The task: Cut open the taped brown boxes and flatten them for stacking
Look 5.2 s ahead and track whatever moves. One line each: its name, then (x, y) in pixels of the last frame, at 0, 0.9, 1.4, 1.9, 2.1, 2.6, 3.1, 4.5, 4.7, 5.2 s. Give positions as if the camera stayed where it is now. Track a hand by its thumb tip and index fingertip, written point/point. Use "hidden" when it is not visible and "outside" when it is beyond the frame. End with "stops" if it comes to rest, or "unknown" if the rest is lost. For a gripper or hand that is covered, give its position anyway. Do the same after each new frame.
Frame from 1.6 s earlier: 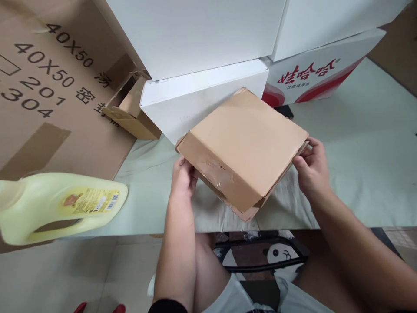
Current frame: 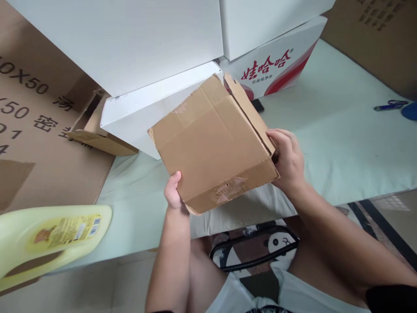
larger brown cardboard box: (212, 143) (219, 156) (214, 139) (251, 131) (372, 103) (411, 16) (326, 60) stops
small taped brown cardboard box: (94, 129) (94, 129) (94, 129) (94, 129) (94, 129) (94, 129) (94, 129) (110, 208) (144, 222) (198, 183)
left hand: (178, 169)/(186, 164) (171, 183)/(172, 166) (172, 164)/(171, 162) (172, 164)/(171, 168) (172, 170)/(171, 177) (185, 165)/(180, 176) (177, 167)/(166, 181) (14, 252)/(25, 272) (126, 178)/(117, 175) (167, 162)/(158, 147)
right hand: (257, 157)/(261, 134) (266, 149)/(262, 143) (266, 152)/(260, 153) (284, 166)/(285, 167) (350, 182)/(358, 179) (383, 72)/(389, 73) unknown

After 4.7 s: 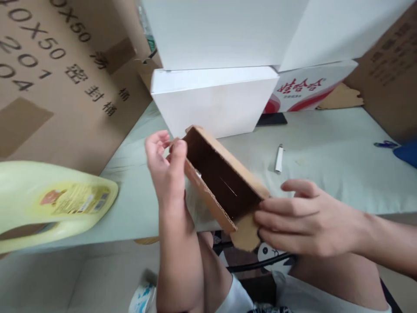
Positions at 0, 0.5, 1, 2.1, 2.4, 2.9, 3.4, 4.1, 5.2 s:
small taped brown cardboard box: (218, 187) (258, 165) (260, 171) (215, 131) (244, 123) (252, 130) (275, 169) (279, 173) (281, 172)
white utility knife: (279, 158) (279, 158) (279, 158) (274, 155) (276, 156) (301, 152) (294, 182) (362, 156) (328, 180)
left hand: (181, 145)/(170, 141) (217, 141)/(209, 125) (230, 146)/(224, 140) (186, 150)/(186, 153) (212, 148)/(217, 156) (213, 139)/(224, 149) (238, 167)/(234, 174) (260, 160)/(254, 149) (268, 162)/(261, 152)
right hand: (263, 230)/(260, 236) (282, 184)/(285, 179) (290, 175)/(278, 167) (268, 166)/(266, 158) (269, 168)/(272, 160) (289, 164)/(293, 155) (296, 192)/(289, 190) (364, 151)/(341, 160) (304, 167)/(302, 170)

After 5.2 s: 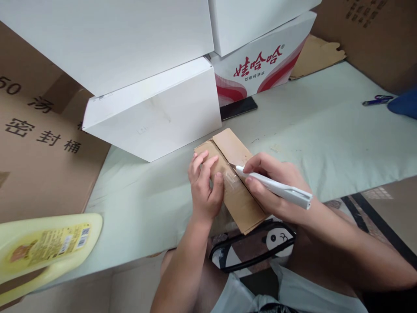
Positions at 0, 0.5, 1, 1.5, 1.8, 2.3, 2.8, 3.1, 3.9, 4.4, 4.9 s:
white utility knife: (272, 186) (264, 189) (271, 195) (277, 187) (270, 190) (269, 193) (272, 191) (270, 194) (272, 196) (287, 203) (320, 211)
right hand: (245, 177)/(247, 178) (244, 178)/(245, 180) (247, 183)/(249, 186) (248, 176)/(248, 184) (250, 184)/(250, 181) (245, 185)/(249, 188) (248, 184)/(250, 185) (248, 188)/(252, 188) (252, 190)/(254, 191) (261, 196)/(268, 198) (278, 211)/(305, 213)

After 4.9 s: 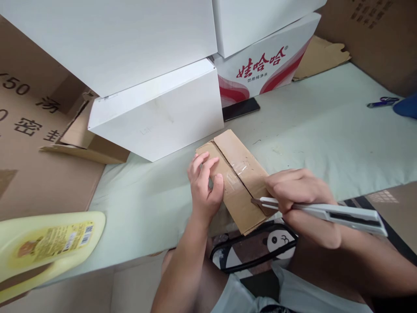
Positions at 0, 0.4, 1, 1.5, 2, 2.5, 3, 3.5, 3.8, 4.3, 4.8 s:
white utility knife: (323, 214) (361, 221) (263, 152) stops
left hand: (216, 173)/(219, 160) (215, 173)/(217, 160) (217, 172)/(218, 160) (219, 174)/(217, 160) (237, 184)/(219, 155) (237, 182)/(222, 160) (234, 180)/(223, 161) (231, 182)/(221, 158) (231, 179)/(223, 160) (220, 175)/(221, 159) (220, 176)/(222, 162)
right hand: (280, 213)/(307, 216) (302, 236)/(329, 227) (266, 160)/(255, 154) (243, 178)/(238, 157) (243, 185)/(231, 166) (245, 184)/(235, 167) (245, 182)/(235, 166) (246, 185)/(233, 170) (249, 184)/(226, 182) (243, 182)/(229, 180) (242, 181)/(235, 181)

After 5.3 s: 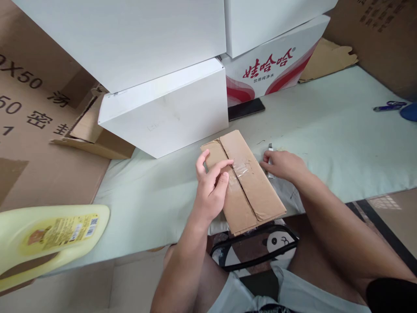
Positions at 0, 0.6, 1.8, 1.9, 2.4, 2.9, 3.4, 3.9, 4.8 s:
white utility knife: (270, 159) (339, 151) (269, 186) (271, 188) (274, 190) (276, 191) (277, 193) (285, 197) (291, 198)
left hand: (223, 172)/(232, 164) (236, 177)/(215, 152) (232, 174)/(224, 156) stops
right hand: (262, 162)/(266, 165) (301, 138)/(319, 145) (251, 176)/(249, 175) (252, 177)/(250, 177) (254, 178)/(254, 180) (253, 179)/(253, 179) (253, 181)/(256, 180) (258, 186)/(262, 187) (261, 188)/(266, 189)

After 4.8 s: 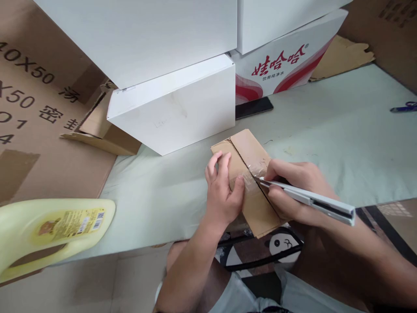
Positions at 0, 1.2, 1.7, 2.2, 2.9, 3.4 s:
white utility knife: (306, 199) (339, 199) (345, 200) (344, 199) hidden hidden
right hand: (270, 188)/(276, 189) (287, 195)/(298, 207) (288, 194)/(302, 207) (291, 194)/(308, 208) unknown

